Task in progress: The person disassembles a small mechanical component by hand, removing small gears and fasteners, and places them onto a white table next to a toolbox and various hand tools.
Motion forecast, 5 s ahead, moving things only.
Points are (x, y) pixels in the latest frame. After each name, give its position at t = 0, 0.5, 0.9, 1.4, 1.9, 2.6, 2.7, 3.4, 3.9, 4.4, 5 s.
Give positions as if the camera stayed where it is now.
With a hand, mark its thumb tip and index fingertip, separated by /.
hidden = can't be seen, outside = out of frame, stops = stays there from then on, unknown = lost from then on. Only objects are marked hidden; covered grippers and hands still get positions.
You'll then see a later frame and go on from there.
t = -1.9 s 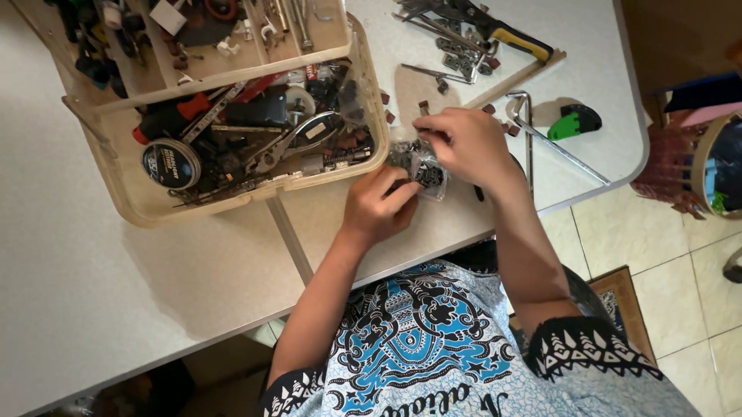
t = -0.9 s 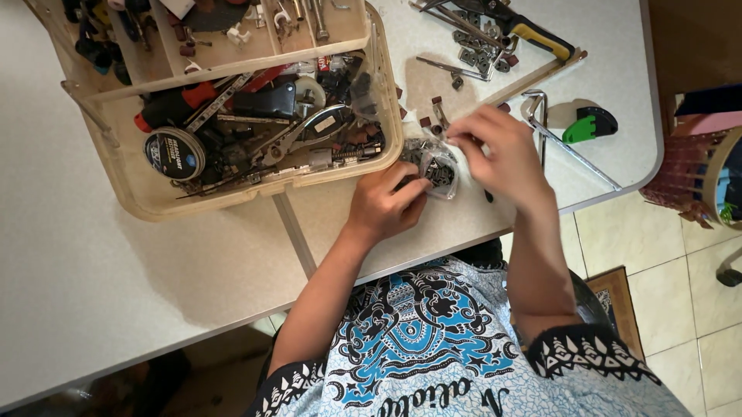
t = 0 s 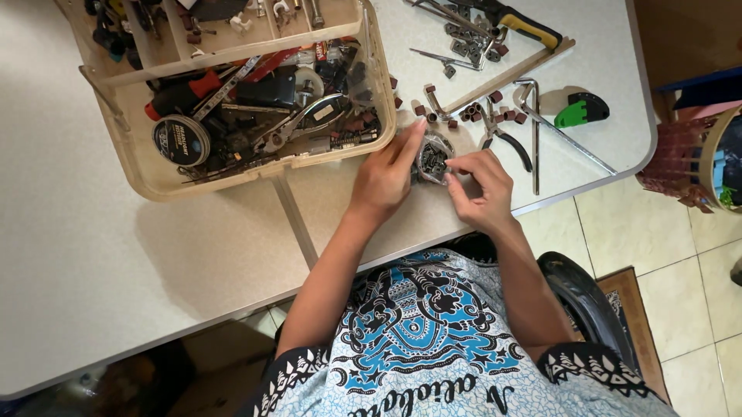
left hand: (400, 155)/(422, 122) (408, 157)/(423, 130) (423, 169)/(430, 154) (412, 173)/(417, 169) (418, 169)/(415, 171) (423, 172)/(418, 146) (424, 173)/(419, 143) (429, 176)/(419, 143) (429, 174)/(419, 146) (424, 174)/(418, 149) (426, 185)/(423, 154)
right hand: (449, 175)/(450, 163) (459, 171)/(457, 160) (439, 180)/(442, 169) (438, 178)/(440, 170) (450, 167)/(452, 160) (459, 161)/(456, 151) (468, 152)/(467, 145) (440, 95)/(444, 76) (451, 105)/(447, 83) (447, 87)/(452, 82) (442, 92)/(448, 86)

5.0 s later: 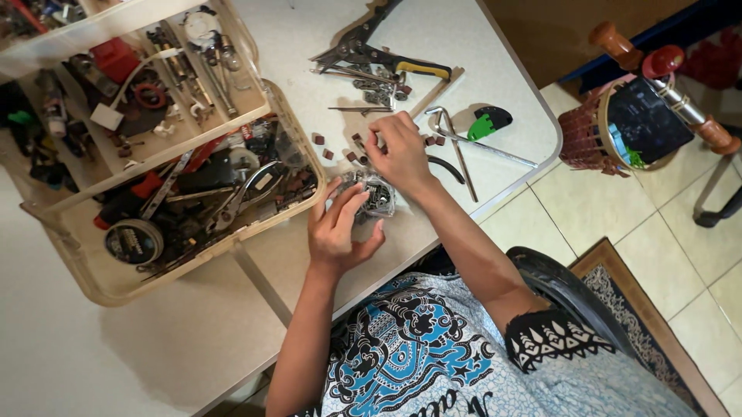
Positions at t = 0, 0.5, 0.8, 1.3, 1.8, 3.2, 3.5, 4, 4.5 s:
small square metal clip: hidden (380, 126) (378, 120) (382, 124) (369, 190) hidden hidden hidden hidden
left hand: (376, 219)/(364, 193) (374, 220)/(362, 195) (374, 219)/(361, 195) (372, 217)/(362, 198) (374, 217)/(361, 196) (370, 213)/(358, 204) (367, 220)/(357, 212) (394, 238)/(367, 220) (384, 141)/(369, 132)
right hand: (370, 135)/(373, 129) (378, 133)/(383, 116) (383, 129)/(380, 117) (382, 130)/(390, 119) (388, 192)/(380, 188) (527, 264)/(561, 252) (435, 204)/(436, 178) (433, 189)/(435, 165) (424, 162)/(422, 150)

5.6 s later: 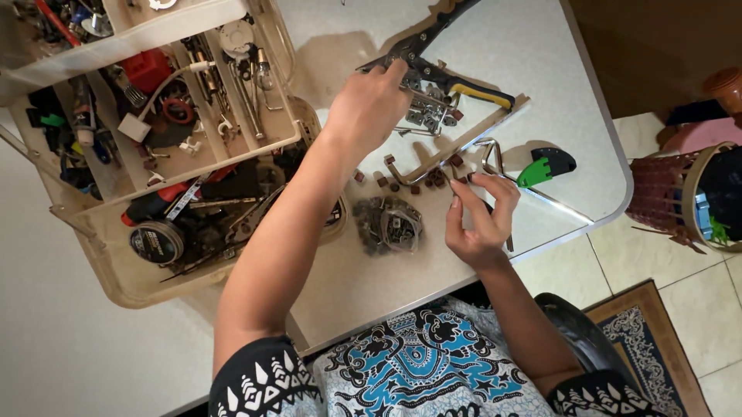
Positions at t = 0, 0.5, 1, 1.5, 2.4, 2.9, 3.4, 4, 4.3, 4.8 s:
left hand: (386, 107)/(391, 105) (386, 107)/(389, 105) (391, 103)/(391, 100) (383, 123)/(385, 114) (422, 188)/(428, 177) (429, 173)/(421, 164) (429, 177)/(441, 169) (425, 195)/(427, 192) (405, 212)/(413, 190) (400, 201)/(389, 186)
right hand: (459, 201)/(455, 183) (459, 199)/(456, 184) (457, 200)/(451, 184) (455, 195)/(451, 180) (453, 196)/(458, 176) (438, 196)/(457, 177) (457, 190)/(460, 172) (437, 195)/(442, 188) (436, 196)/(444, 193) (434, 209)/(430, 201)

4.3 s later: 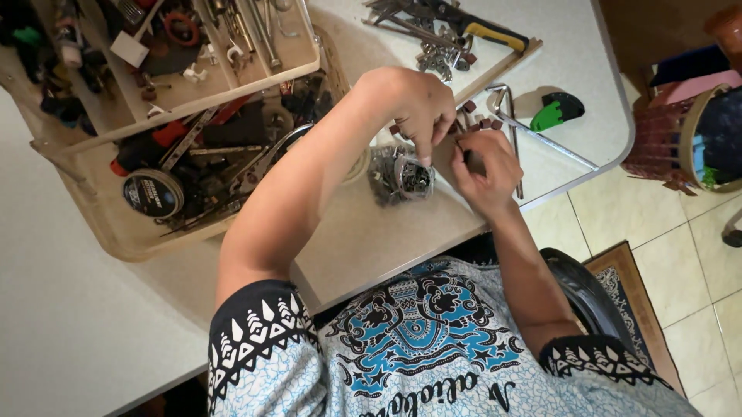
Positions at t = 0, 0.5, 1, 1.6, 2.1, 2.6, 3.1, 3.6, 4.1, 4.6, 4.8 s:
left hand: (421, 164)/(427, 142) (415, 153)/(404, 138) (423, 120)/(406, 112) (407, 79)/(410, 68) (397, 89)/(405, 78) (419, 119)/(417, 99) (422, 125)/(442, 103) (426, 128)/(445, 106) (428, 123)/(443, 107) (421, 134)/(414, 116) (423, 126)/(417, 108)
right hand: (455, 144)/(464, 139) (453, 157)/(451, 147) (429, 178)/(434, 168) (444, 174)/(444, 164) (443, 170)/(441, 161) (440, 173)/(435, 164) (447, 131)/(451, 118) (440, 134)/(446, 124) (445, 127)/(448, 122) (461, 157)/(455, 153) (444, 185)/(442, 180)

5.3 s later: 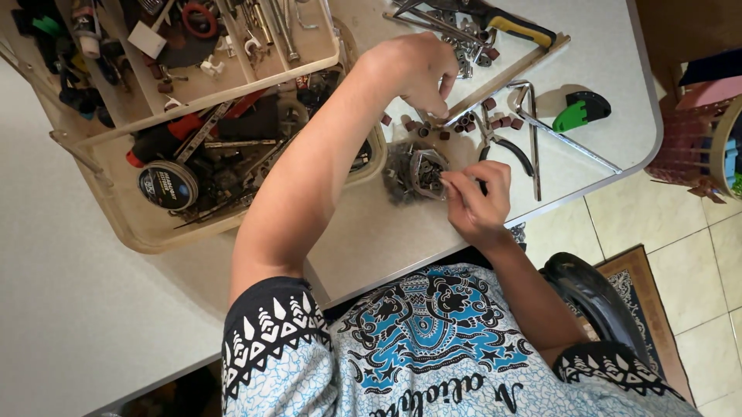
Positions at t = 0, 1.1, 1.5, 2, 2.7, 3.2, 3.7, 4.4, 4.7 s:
small metal fastener: hidden hidden hidden hidden hidden hidden hidden (483, 167) (451, 181)
left hand: (436, 117)/(434, 98) (416, 51)/(431, 43) (418, 49)/(428, 41) (423, 56)/(421, 52) (407, 55)/(413, 56) (434, 87)/(446, 74) (460, 122)/(474, 109) (466, 161)/(486, 159) (490, 119)/(519, 112)
right hand: (449, 180)/(448, 174) (449, 179)/(451, 170) (449, 182)/(452, 175) (453, 182)/(456, 175) (461, 175)/(465, 165) (463, 174)/(463, 162) (468, 170)/(481, 152) (477, 174)/(513, 152) (452, 187)/(478, 172)

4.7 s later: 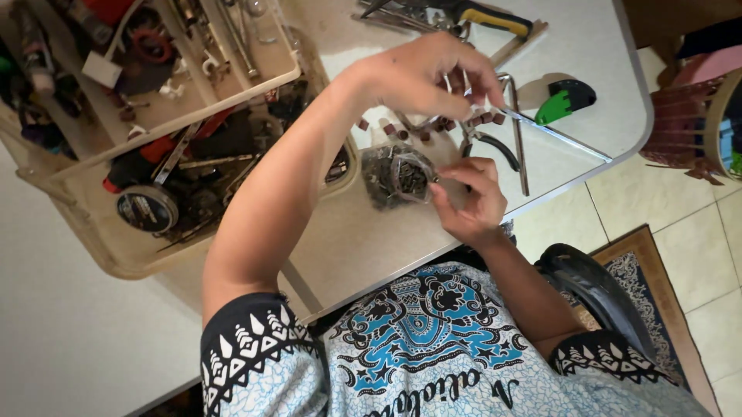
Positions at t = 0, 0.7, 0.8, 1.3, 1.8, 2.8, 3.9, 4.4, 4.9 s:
left hand: (465, 114)/(495, 106) (473, 89)/(495, 70) (477, 70)/(495, 52) (389, 127)/(388, 117) (382, 152)/(398, 127) (380, 133)/(395, 106) (408, 106)/(409, 97) (419, 139)/(414, 120) (439, 135)/(460, 119)
right hand: (434, 183)/(457, 168) (428, 178)/(435, 167) (432, 179)/(439, 166) (444, 168)/(448, 158) (449, 166)/(451, 159) (448, 165)/(448, 160) (450, 162)/(451, 157) (449, 163)/(449, 159) (444, 164)/(483, 137)

